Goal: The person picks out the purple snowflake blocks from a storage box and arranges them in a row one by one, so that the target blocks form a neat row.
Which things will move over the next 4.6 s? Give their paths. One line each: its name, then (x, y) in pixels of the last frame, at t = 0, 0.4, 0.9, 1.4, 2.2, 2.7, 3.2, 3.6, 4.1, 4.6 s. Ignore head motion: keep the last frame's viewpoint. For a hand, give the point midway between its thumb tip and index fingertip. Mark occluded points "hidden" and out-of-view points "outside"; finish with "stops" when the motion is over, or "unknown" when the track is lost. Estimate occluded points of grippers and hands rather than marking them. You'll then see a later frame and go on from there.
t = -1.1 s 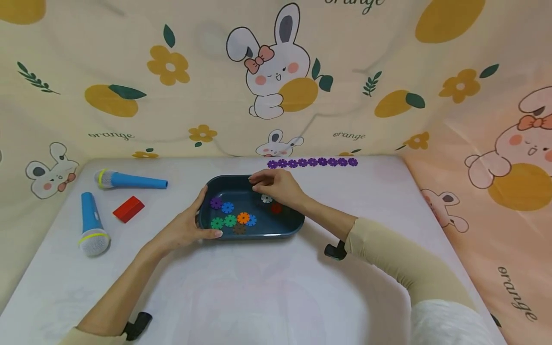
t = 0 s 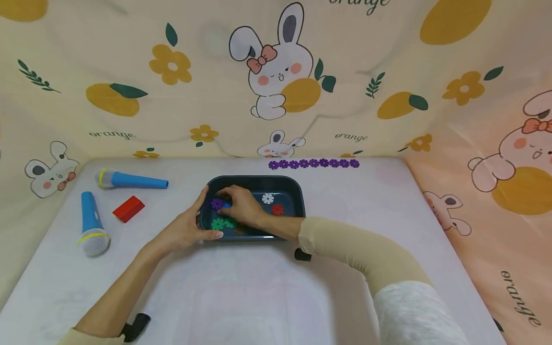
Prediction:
purple snowflake block: (216, 204) (218, 205) (219, 204) (230, 191) (282, 173) (325, 161) (354, 159) (365, 160) stops
right hand: (222, 203) (221, 205) (221, 205) (235, 191) (288, 172) (329, 162) (359, 159) (371, 160) stops

